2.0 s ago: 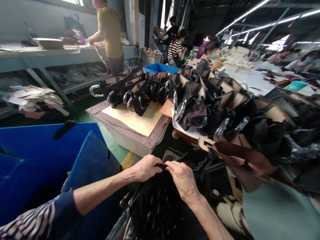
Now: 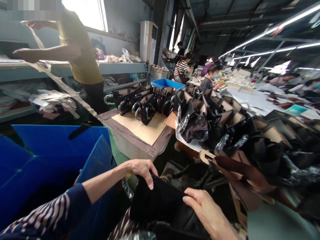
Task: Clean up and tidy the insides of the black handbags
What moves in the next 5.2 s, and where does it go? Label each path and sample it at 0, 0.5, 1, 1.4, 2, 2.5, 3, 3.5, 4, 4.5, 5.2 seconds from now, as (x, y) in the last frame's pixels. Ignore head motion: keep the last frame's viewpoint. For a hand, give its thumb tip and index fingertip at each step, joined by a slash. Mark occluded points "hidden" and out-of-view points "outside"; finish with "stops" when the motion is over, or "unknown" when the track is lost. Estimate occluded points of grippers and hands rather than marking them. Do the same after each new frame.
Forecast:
right hand: (187, 196)/(192, 207) (186, 196)/(188, 207) (186, 196)/(188, 208) (187, 196)/(189, 208) (186, 195)/(189, 207) (187, 195)/(189, 207) (186, 194)/(188, 206) (186, 194)/(191, 208) (185, 193)/(189, 205) (171, 182)/(171, 190) (171, 183)/(169, 189)

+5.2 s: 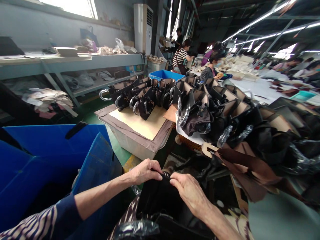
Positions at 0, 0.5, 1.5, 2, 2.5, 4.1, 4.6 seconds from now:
black handbag with wrapped handles: (162, 208) (164, 210) (167, 207) (165, 192) (161, 183) hidden (174, 210)
right hand: (173, 179)/(171, 185) (172, 179)/(168, 180) (173, 178)/(170, 178) (177, 180)/(168, 181) (168, 180)/(164, 182) (169, 185)/(165, 183) (193, 192)/(195, 204)

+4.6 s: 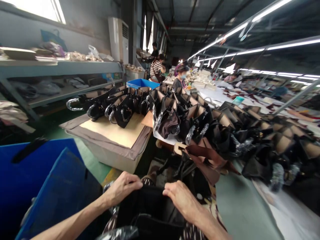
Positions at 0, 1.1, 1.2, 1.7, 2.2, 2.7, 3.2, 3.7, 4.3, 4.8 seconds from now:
black handbag with wrapped handles: (147, 213) (145, 219) (145, 219) (145, 217) (145, 219) (146, 221) (147, 230) (147, 232) (149, 233) (150, 237)
left hand: (141, 185)/(137, 194) (152, 189)/(155, 186) (156, 194)/(160, 189) (153, 197)/(160, 190) (150, 201)/(159, 196) (156, 194)/(156, 199) (157, 200)/(154, 208) (157, 201)/(153, 208) (158, 203)/(153, 211) (158, 206)/(154, 215)
right hand: (164, 190)/(167, 202) (170, 195)/(179, 202) (168, 197)/(177, 204) (163, 187)/(171, 194) (166, 197)/(168, 203) (166, 198)/(174, 203) (167, 209)/(175, 216) (169, 210)/(179, 214) (170, 213)/(176, 220) (172, 213)/(175, 220)

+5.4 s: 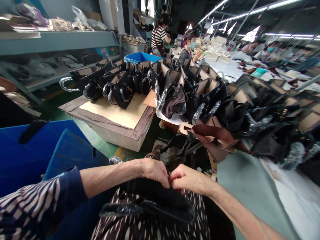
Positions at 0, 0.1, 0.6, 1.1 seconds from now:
left hand: (167, 189)/(165, 190) (167, 189)/(166, 191) (166, 180)/(164, 185) (171, 180)/(167, 183)
right hand: (177, 189)/(174, 194) (177, 189)/(173, 194) (177, 185)/(182, 191) (176, 179)/(179, 186)

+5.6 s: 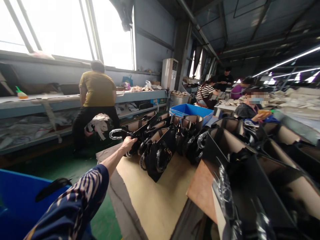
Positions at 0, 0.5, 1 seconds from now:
black handbag with wrapped handles: hidden (144, 150) (152, 154)
black handbag with wrapped handles: (150, 137) (162, 145) (167, 149)
black handbag with wrapped handles: (160, 155) (182, 162) (183, 163)

